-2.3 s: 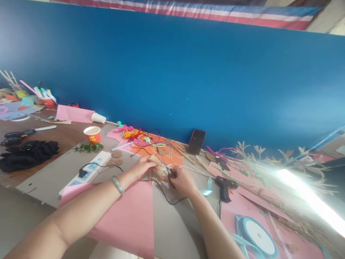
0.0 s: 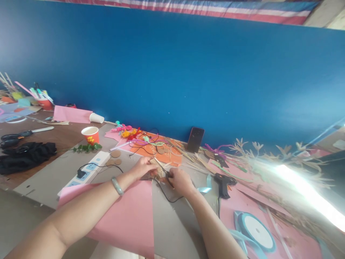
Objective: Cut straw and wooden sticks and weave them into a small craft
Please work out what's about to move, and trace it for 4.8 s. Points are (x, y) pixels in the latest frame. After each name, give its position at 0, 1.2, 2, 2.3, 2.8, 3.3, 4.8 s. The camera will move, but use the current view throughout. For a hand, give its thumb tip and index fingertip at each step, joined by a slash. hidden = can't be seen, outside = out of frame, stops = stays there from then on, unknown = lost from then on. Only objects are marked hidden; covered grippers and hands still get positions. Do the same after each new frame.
left hand: (160, 165)/(157, 166) (155, 161)/(153, 159) (156, 163)/(154, 155) (157, 162)/(153, 155) (159, 166)/(156, 157) (159, 165)/(155, 158) (154, 159)/(151, 153)

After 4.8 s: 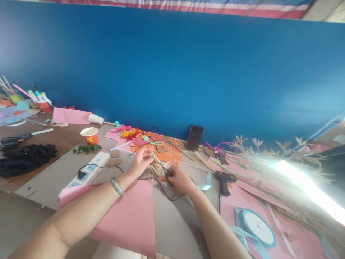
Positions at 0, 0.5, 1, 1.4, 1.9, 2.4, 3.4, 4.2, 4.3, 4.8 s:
black-handled scissors: (167, 171) (167, 172) (167, 172) (167, 173) (167, 173) (170, 167) (172, 166) (167, 171) stops
short flat straw piece: (155, 158) (156, 158) (156, 160) (157, 161) (157, 162) (159, 166) (160, 163) (158, 160) stops
left hand: (154, 158)/(151, 152) (155, 158)/(151, 153) (156, 161)/(152, 154) (157, 163)/(152, 155) (158, 163)/(153, 156) (161, 167)/(158, 159) (156, 159)/(154, 161) stops
right hand: (162, 177)/(171, 179) (162, 178)/(172, 179) (162, 178)/(171, 179) (162, 179)/(171, 180) (164, 180)/(172, 182) (163, 170)/(167, 170) (163, 166)/(170, 168) (163, 177)/(170, 176) stops

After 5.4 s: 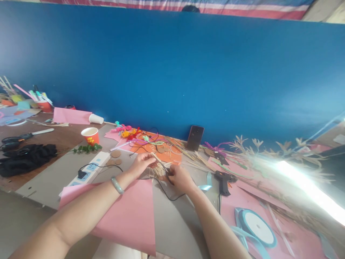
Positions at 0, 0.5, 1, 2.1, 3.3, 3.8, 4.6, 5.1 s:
black-handled scissors: (167, 170) (167, 172) (167, 173) (169, 165) (219, 181) (222, 188) (227, 198) (227, 201)
left hand: (156, 159)/(156, 160) (158, 162)/(157, 164) (159, 165)/(158, 166) (152, 159)/(151, 163) (153, 162)/(154, 163) (153, 163)/(155, 162) (154, 162)/(153, 163) (155, 166)/(154, 167)
right hand: (163, 177)/(171, 177) (162, 177)/(170, 178) (161, 179)/(170, 179) (164, 168)/(172, 172) (217, 185)/(231, 191) unknown

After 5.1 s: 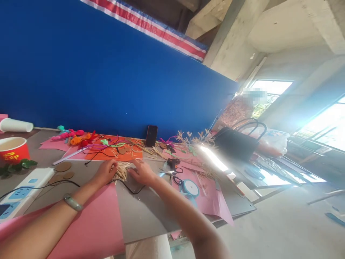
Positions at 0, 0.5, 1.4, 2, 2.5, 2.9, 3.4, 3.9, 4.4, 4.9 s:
thin straw strip: hidden hidden hidden (148, 152) (152, 146) (153, 142) (161, 136) (147, 150) (142, 160) (147, 151)
right hand: (128, 171)/(128, 163) (119, 170)/(118, 167) (161, 156)/(161, 158) (158, 159)/(156, 158) (154, 148)/(155, 147) (156, 147)/(155, 146) (162, 141)/(164, 142) (148, 156)/(148, 156) (149, 166)/(146, 166) (151, 154)/(151, 155)

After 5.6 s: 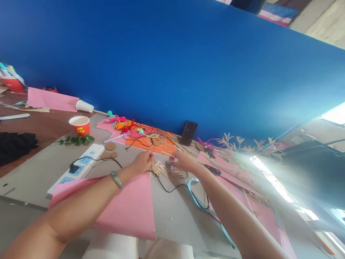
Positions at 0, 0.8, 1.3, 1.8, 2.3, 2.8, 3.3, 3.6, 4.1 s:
thin straw strip: (168, 154) (164, 161) (178, 156) (181, 159) (179, 162) (169, 169) (175, 160) (183, 160) hidden
right hand: (172, 163)/(171, 162) (172, 169)/(168, 169) (182, 165)/(177, 163) (183, 172)/(182, 161) (183, 175)/(181, 162) (174, 173)/(172, 173) (176, 166)/(174, 165) (185, 165)/(184, 162) (185, 169)/(183, 170)

